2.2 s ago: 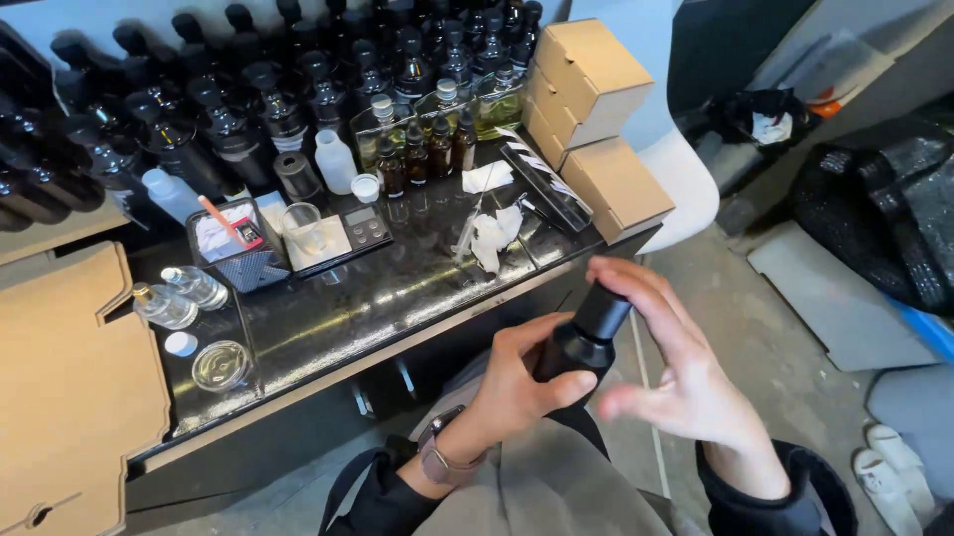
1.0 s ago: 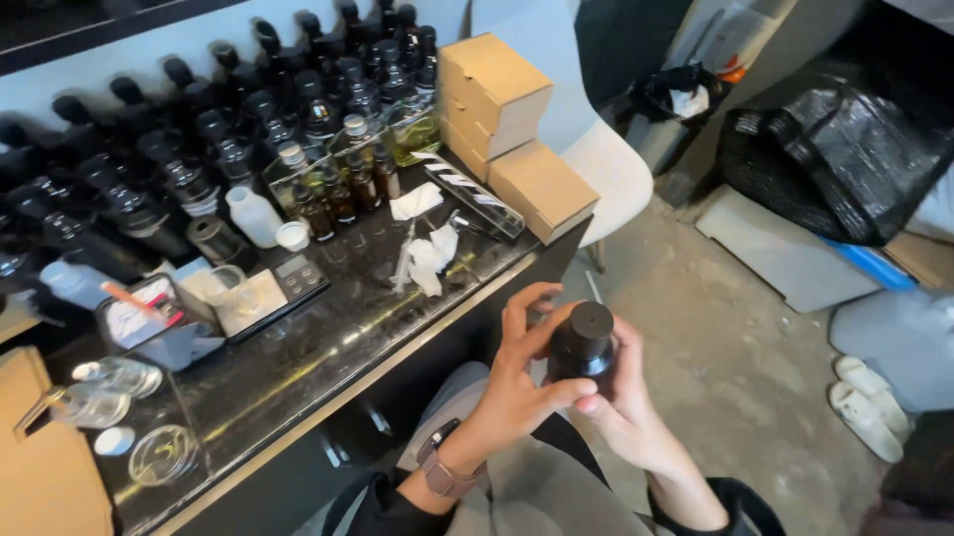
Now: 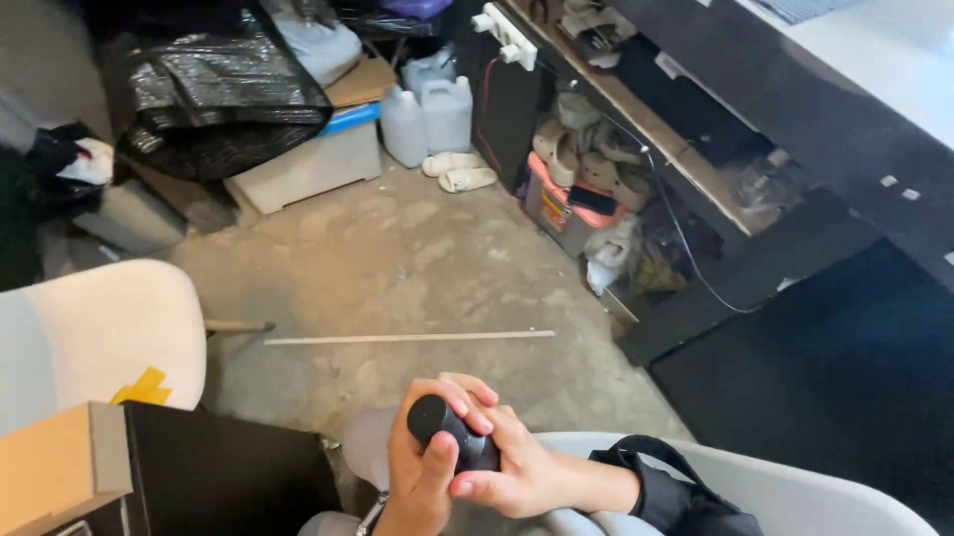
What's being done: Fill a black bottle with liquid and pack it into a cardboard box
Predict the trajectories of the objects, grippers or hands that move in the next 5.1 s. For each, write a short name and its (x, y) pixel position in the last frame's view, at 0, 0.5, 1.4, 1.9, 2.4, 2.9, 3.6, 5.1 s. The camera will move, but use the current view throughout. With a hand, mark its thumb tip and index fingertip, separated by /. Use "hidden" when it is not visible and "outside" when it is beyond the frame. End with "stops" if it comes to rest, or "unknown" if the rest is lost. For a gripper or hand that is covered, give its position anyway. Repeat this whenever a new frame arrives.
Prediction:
black spray bottle: (468, 450) (508, 407) (358, 427) (305, 440) (316, 413) (308, 414) (304, 424) (240, 325)
black bottle cap: (431, 418) (487, 358) (253, 434) (195, 424) (210, 456) (218, 459) (160, 504) (203, 343)
left hand: (443, 440)/(463, 417) (479, 376)/(521, 380) (257, 425)/(317, 414) (156, 434)/(237, 374) (183, 473)/(244, 394) (201, 472)/(245, 400) (157, 527)/(197, 441) (166, 354)/(224, 273)
right hand: (463, 485)/(457, 423) (495, 423)/(492, 370) (345, 444)/(337, 397) (287, 440)/(253, 434) (286, 374)/(285, 450) (289, 368)/(252, 407) (303, 385)/(251, 389) (197, 354)/(243, 328)

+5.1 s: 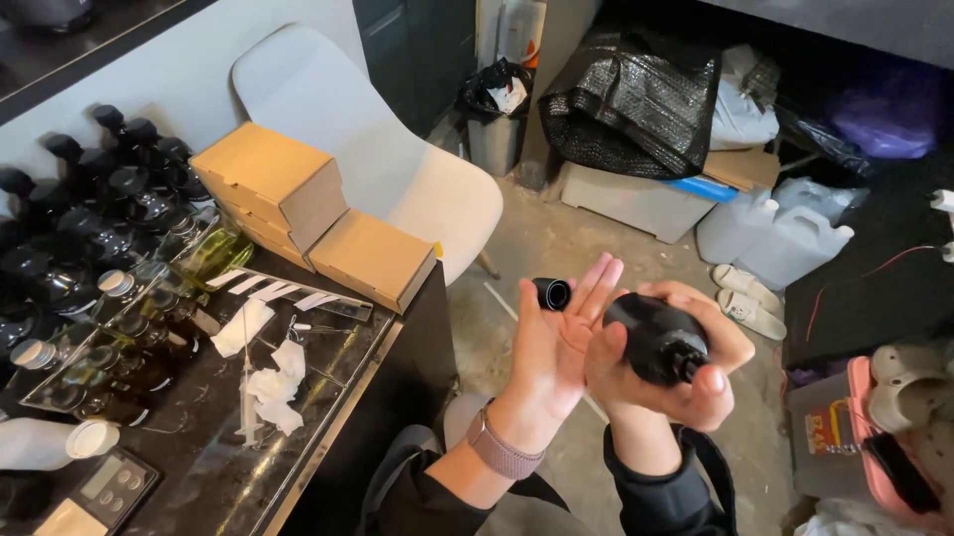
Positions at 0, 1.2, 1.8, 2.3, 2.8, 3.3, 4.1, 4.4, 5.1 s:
black spray bottle: (653, 338) (469, 463) (331, 482) outside outside stops
black bottle cap: (550, 293) (376, 457) (267, 471) outside outside stops
left hand: (522, 277)/(601, 261) (405, 458)/(453, 409) outside/(257, 445) outside outside outside outside outside outside
right hand: (623, 336)/(713, 371) (445, 489)/(469, 377) (313, 513)/(317, 433) outside/(78, 525) outside outside outside outside outside

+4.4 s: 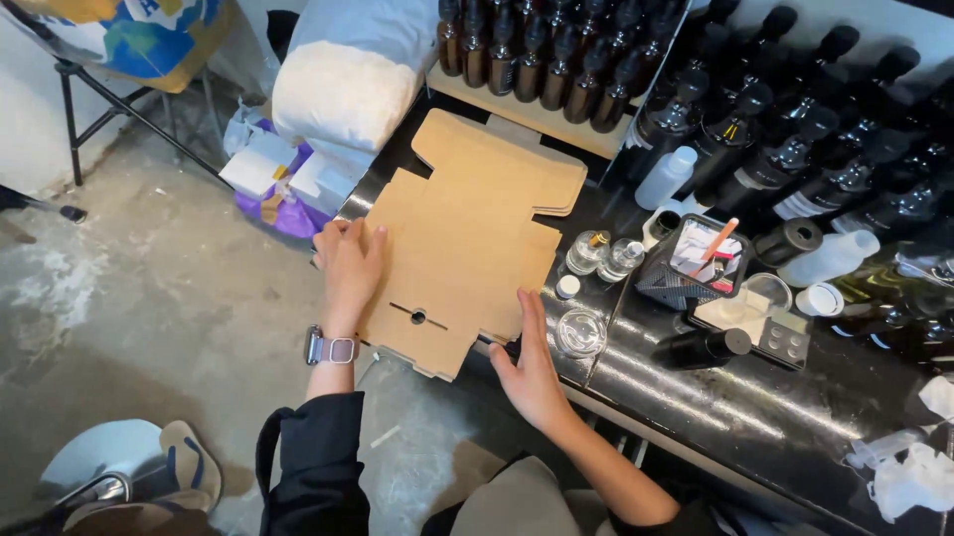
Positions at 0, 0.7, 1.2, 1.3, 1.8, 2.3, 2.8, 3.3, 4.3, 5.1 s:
folding cardboard box: (462, 246) (434, 252) (691, 357) (798, 410) (811, 488) (797, 488) (796, 485) (792, 490) (800, 494) (805, 476)
left hand: (384, 230)/(364, 226) (320, 273)/(315, 256) (566, 411)/(544, 334) (679, 458)/(656, 375) (732, 519)/(729, 462) (708, 505)/(709, 449) outside/(734, 451) (649, 508)/(691, 470) outside/(715, 519) (730, 510)/(768, 493)
right hand: (495, 347)/(522, 288) (526, 351)/(552, 305) (824, 469)/(825, 422) (939, 532)/(934, 479) outside outside outside/(897, 530) outside outside outside

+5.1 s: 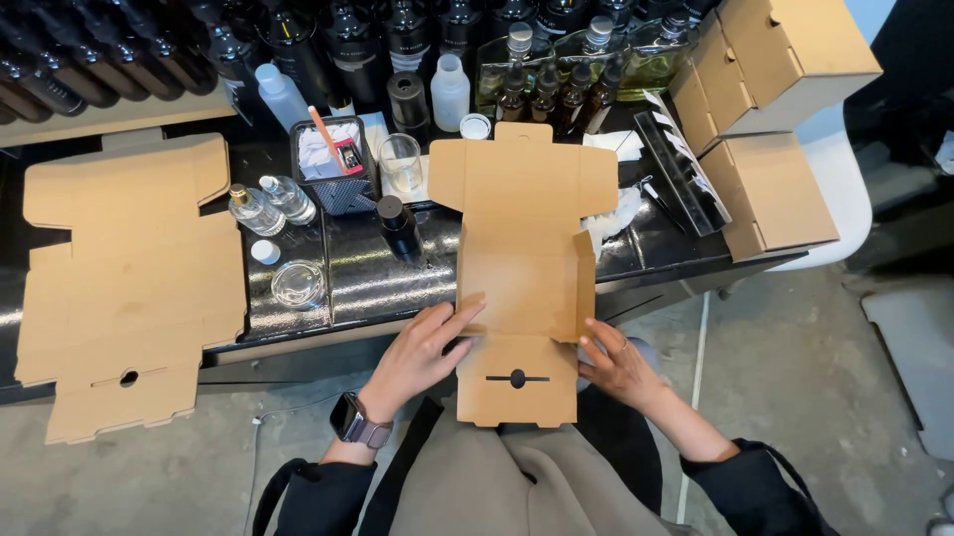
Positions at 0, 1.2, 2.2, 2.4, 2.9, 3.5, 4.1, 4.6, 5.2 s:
folding cardboard box: (522, 275) (522, 258) (519, 260) (520, 256) (541, 259) (491, 255) (528, 233) stops
left hand: (469, 343)/(479, 311) (475, 338)/(476, 322) (468, 304)/(436, 249) (466, 261)/(454, 235) (465, 254)/(487, 241) (421, 249)/(429, 237) (461, 217)/(459, 205) (464, 212)/(462, 198) (392, 260)/(440, 220)
right hand: (573, 360)/(579, 339) (555, 338)/(550, 319) (604, 298)/(612, 256) (577, 284)/(586, 245) (612, 291)/(609, 259) (542, 235)/(534, 216) (596, 218)/(595, 205) (599, 233)/(623, 207) (392, 236)/(403, 191)

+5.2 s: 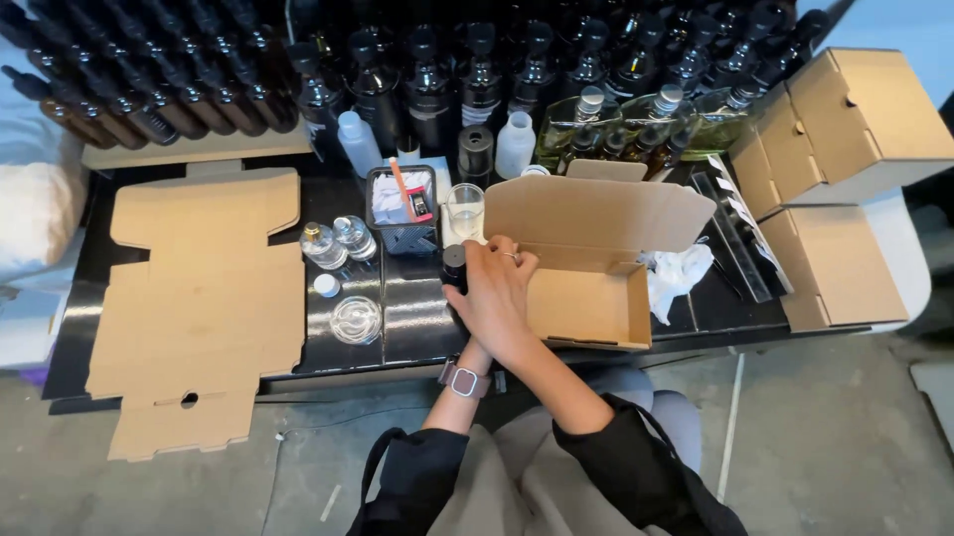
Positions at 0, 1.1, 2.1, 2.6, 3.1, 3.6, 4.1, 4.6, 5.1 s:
black spray bottle: (456, 278) (579, 298) (611, 292) (611, 292) hidden hidden hidden hidden hidden
black bottle cap: (455, 258) (549, 289) (575, 284) (575, 284) hidden hidden hidden hidden hidden
left hand: (443, 293)/(494, 258) (515, 252)/(516, 241) (518, 250)/(510, 235) (537, 265)/(534, 255) (485, 268)/(523, 267) (518, 294)/(514, 243) (515, 306)/(512, 250) (524, 313)/(514, 256) (532, 327)/(514, 269)
right hand: (453, 274)/(469, 233) (572, 320)/(561, 285) (665, 249)/(673, 224) (657, 263)/(691, 222) (655, 298)/(653, 281) (661, 316)/(658, 268) (637, 319)/(647, 268) (579, 349)/(547, 273) (583, 339)/(546, 279)

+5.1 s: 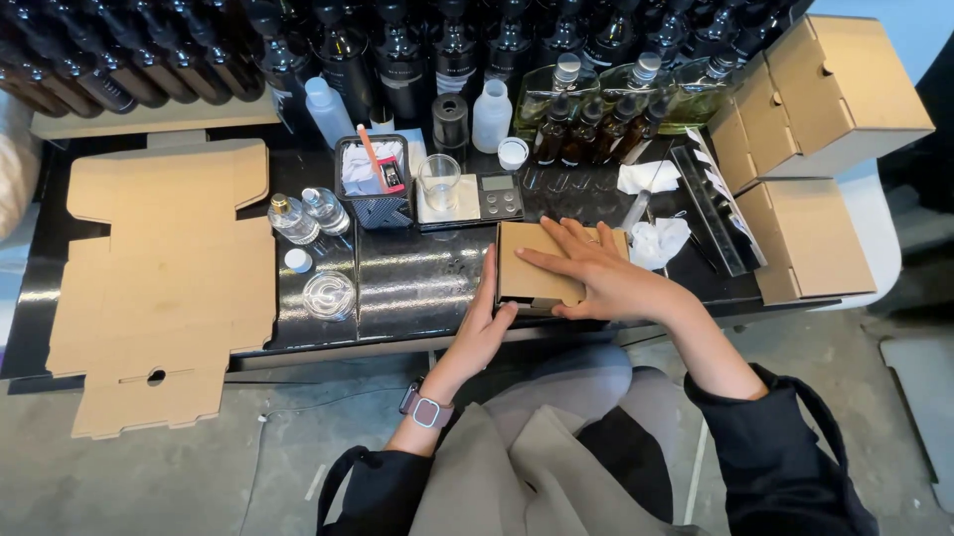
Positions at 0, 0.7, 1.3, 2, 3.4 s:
folding cardboard box: (556, 268) (560, 267) (563, 272) (672, 258) (868, 238)
left hand: (510, 307)/(492, 248) (505, 292)/(489, 248) (509, 296)/(491, 252) (599, 251)/(592, 202) (876, 249)/(872, 197)
right hand: (561, 318)/(525, 258) (551, 325)/(517, 270) (600, 322)/(644, 273) (688, 329)/(754, 295) (800, 305)/(899, 300)

